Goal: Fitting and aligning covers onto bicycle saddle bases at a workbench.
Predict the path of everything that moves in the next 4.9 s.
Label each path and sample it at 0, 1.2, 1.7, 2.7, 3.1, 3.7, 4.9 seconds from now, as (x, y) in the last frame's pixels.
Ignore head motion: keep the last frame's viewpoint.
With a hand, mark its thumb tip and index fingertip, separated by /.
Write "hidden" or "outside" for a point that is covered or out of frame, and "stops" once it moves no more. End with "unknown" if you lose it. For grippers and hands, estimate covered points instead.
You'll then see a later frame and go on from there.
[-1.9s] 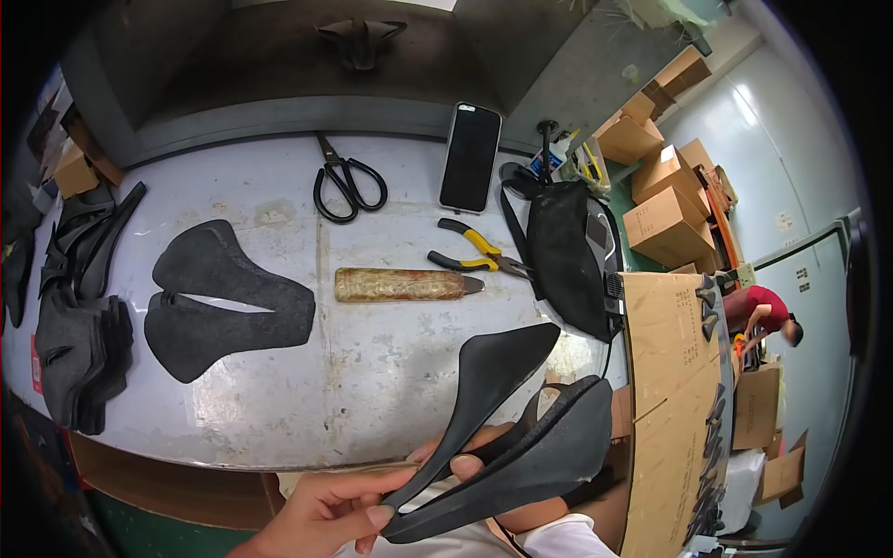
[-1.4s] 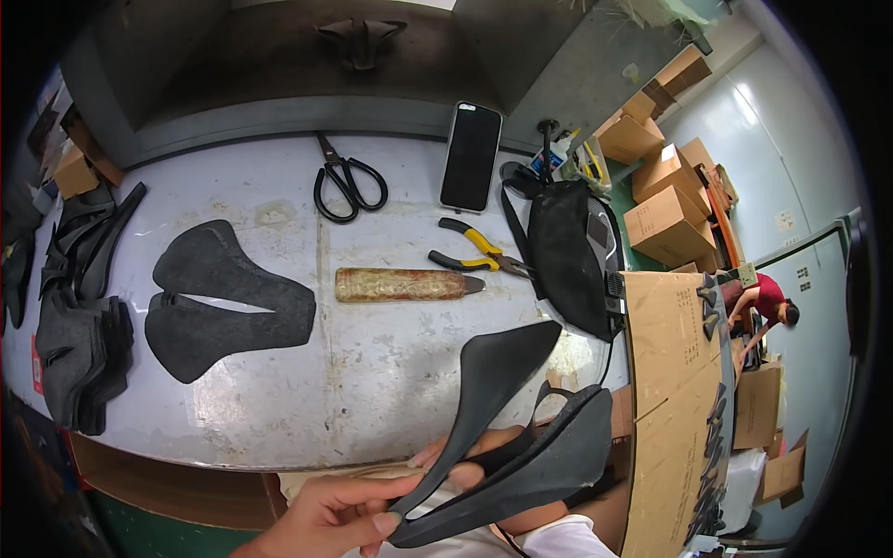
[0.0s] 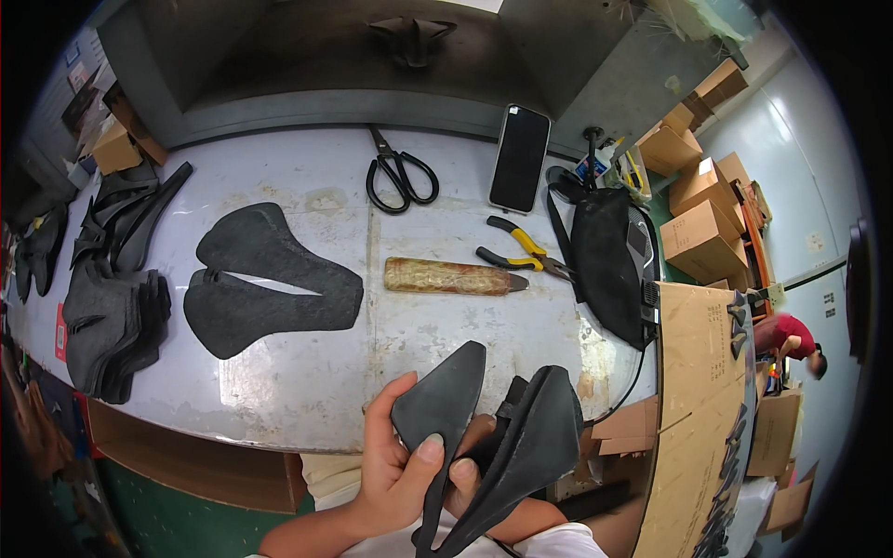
black padded bicycle saddle: (488, 439) (452, 485) (434, 489) (470, 496) (430, 440) (467, 447) (450, 492)
left hand: (436, 440)/(407, 377) (418, 487)/(426, 419) (408, 507)/(415, 435) (443, 509)/(455, 451) (410, 480)/(350, 372) (403, 511)/(361, 472) (431, 498)/(455, 444)
right hand: (427, 499)/(419, 477) (476, 475)/(493, 464) (461, 498)/(472, 488) (454, 505)/(511, 423) (530, 445)/(499, 435) (507, 457)/(489, 451) (466, 472)/(457, 462)

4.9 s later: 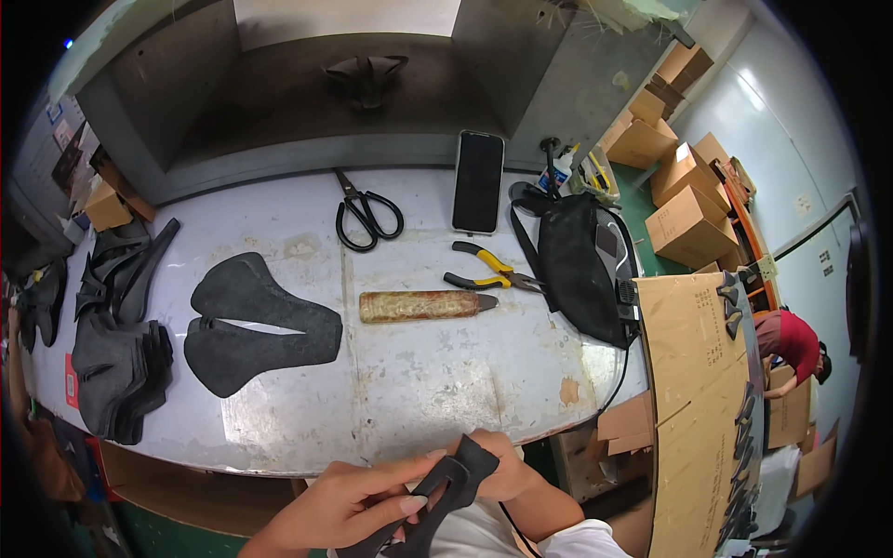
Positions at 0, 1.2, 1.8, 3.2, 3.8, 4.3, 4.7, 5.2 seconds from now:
black padded bicycle saddle: (435, 502) (449, 500) (453, 503) (447, 461) (445, 465) (444, 464) (414, 406) (370, 390)
left hand: (416, 508)/(433, 457) (410, 508)/(423, 460) (413, 507)/(426, 467) (410, 507)/(398, 445) (410, 489)/(402, 439) (411, 497)/(403, 445) (380, 450)/(353, 399) (361, 466)/(303, 411)
right hand: (450, 484)/(442, 475) (434, 506)/(430, 476) (442, 496)/(439, 472) (427, 513)/(398, 459) (422, 519)/(393, 449) (419, 497)/(412, 396) (426, 476)/(413, 504) (422, 488)/(438, 519)

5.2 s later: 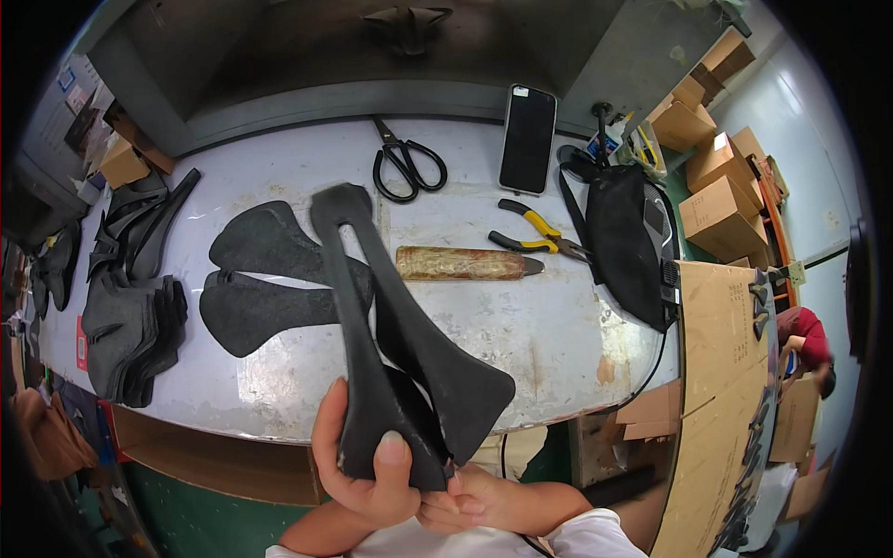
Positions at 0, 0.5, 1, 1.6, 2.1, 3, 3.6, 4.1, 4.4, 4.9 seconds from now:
black padded bicycle saddle: (405, 356) (394, 346) (418, 392) (433, 417) (321, 390) (360, 428) (390, 441) (408, 464) (406, 470) (341, 451)
left hand: (391, 443)/(328, 378) (370, 411)/(322, 353) (396, 446)/(372, 366) (401, 490)/(372, 418) (361, 425)/(344, 391) (426, 470)/(419, 420) (419, 484)/(405, 425) (430, 548)/(447, 459) outside/(471, 504) (360, 397)/(401, 394)
right hand: (452, 467)/(465, 500) (450, 537)/(445, 468) (525, 456)/(504, 410) (528, 511)/(509, 482) (432, 505)/(442, 486) (435, 417)/(435, 435) (441, 418)/(447, 439) (432, 451)/(438, 463) (453, 464)/(420, 474) (418, 437)/(445, 441)

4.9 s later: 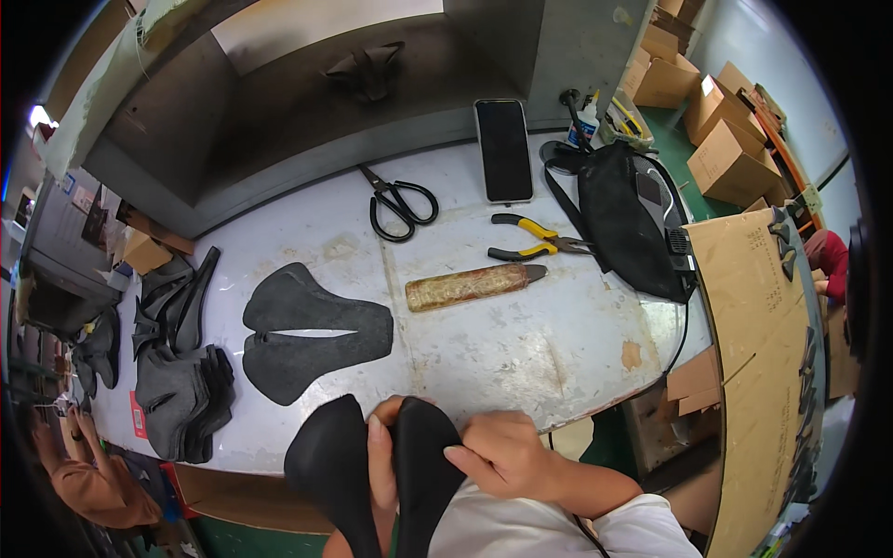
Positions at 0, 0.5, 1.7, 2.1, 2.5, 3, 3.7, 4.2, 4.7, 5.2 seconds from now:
black padded bicycle saddle: (380, 474) (372, 478) (450, 508) (435, 494) (419, 475) (426, 426) (324, 421) (459, 499) (474, 503) (480, 487)
left hand: (388, 425)/(430, 416) (329, 425)/(409, 439) (447, 467)/(448, 441) (427, 461)/(437, 436) (387, 436)/(418, 421) (448, 511)/(465, 451) (409, 460)/(381, 418) (429, 453)/(431, 417) (441, 438)/(440, 460) (451, 436)/(452, 433)
right hand: (449, 453)/(476, 454) (434, 451)/(454, 461) (464, 423)/(470, 432) (459, 421)/(450, 441) (472, 477)/(479, 502) (482, 466)/(483, 468) (467, 468)/(487, 431) (510, 409)/(517, 362) (471, 439)/(482, 405) (472, 438)/(482, 437)

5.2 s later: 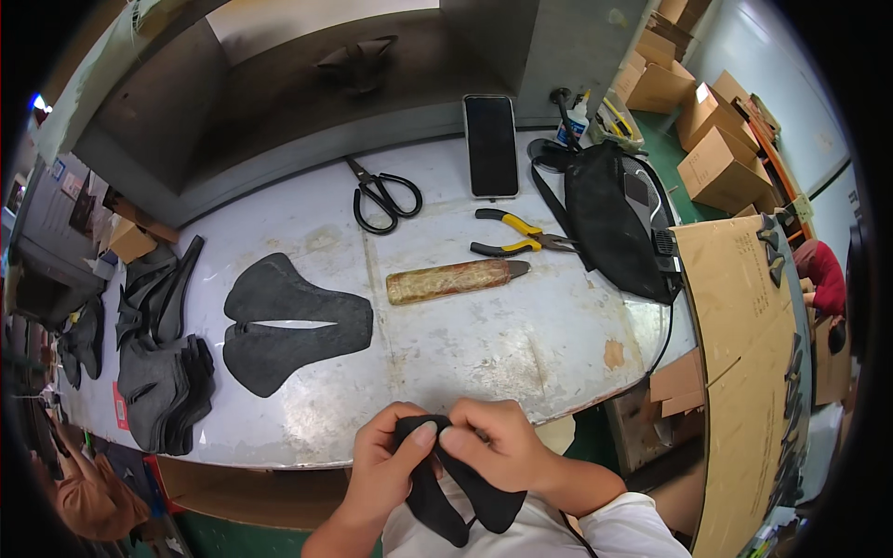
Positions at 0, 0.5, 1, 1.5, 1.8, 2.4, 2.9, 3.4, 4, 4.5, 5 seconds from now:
black padded bicycle saddle: (458, 481) (471, 488) (261, 155) (248, 106) stops
black padded bicycle saddle: (357, 64) (357, 64) (357, 64) (357, 64) (388, 133) (421, 471) (443, 488) (430, 476) (448, 493) (439, 492) (421, 476)
left hand: (427, 429)/(429, 426) (437, 420)/(445, 424) (283, 122)/(267, 109) (387, 113)/(361, 88) (376, 172)/(369, 158) (444, 460)/(438, 433) (456, 485)/(446, 474) (430, 472)/(428, 453) (419, 439)/(421, 421) (414, 442)/(407, 424) (373, 433)/(365, 415)
right hand: (448, 431)/(459, 430) (461, 408)/(464, 420) (544, 372)/(532, 383) (538, 372)/(529, 379) (540, 369)/(530, 379) (458, 429)/(465, 419) (439, 449)/(467, 469) (440, 444)/(451, 452) (435, 441)/(458, 454) (444, 485)/(454, 489) (460, 513)/(476, 507)

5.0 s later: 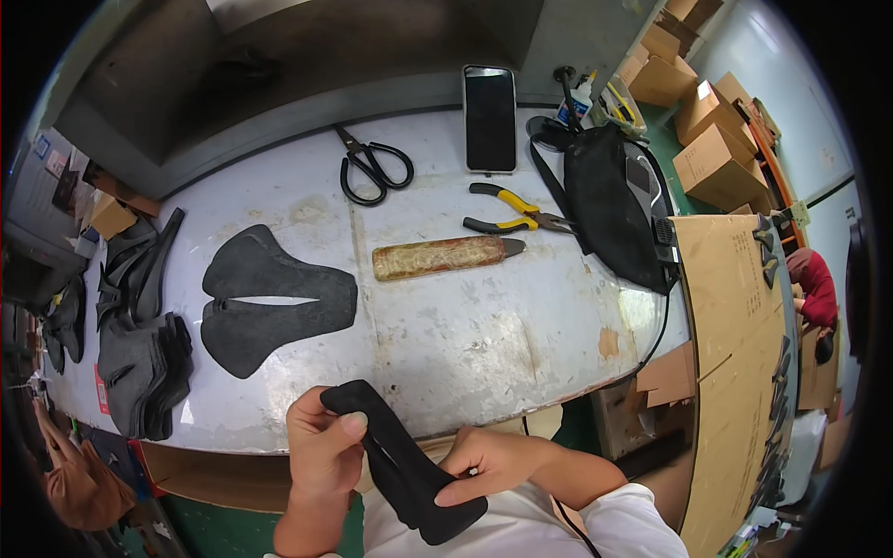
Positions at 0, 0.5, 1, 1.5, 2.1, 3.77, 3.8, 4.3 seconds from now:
black padded bicycle saddle: (407, 467) (433, 478) (426, 449) (404, 481) (405, 495) (359, 436) (353, 431) (365, 485)
left hand: (357, 421)/(348, 401) (376, 439)/(368, 412) (396, 426)/(395, 445) (417, 433)/(407, 451) (422, 458)/(408, 462) (407, 459)/(403, 421) (396, 459)/(397, 422) (397, 481)/(390, 450)
right hand: (447, 504)/(463, 497) (447, 470)/(447, 474) (431, 456)/(431, 437) (442, 420)/(431, 413) (441, 429)/(439, 400) (434, 422)/(439, 350) (433, 423)/(439, 357) (434, 434)/(445, 448)

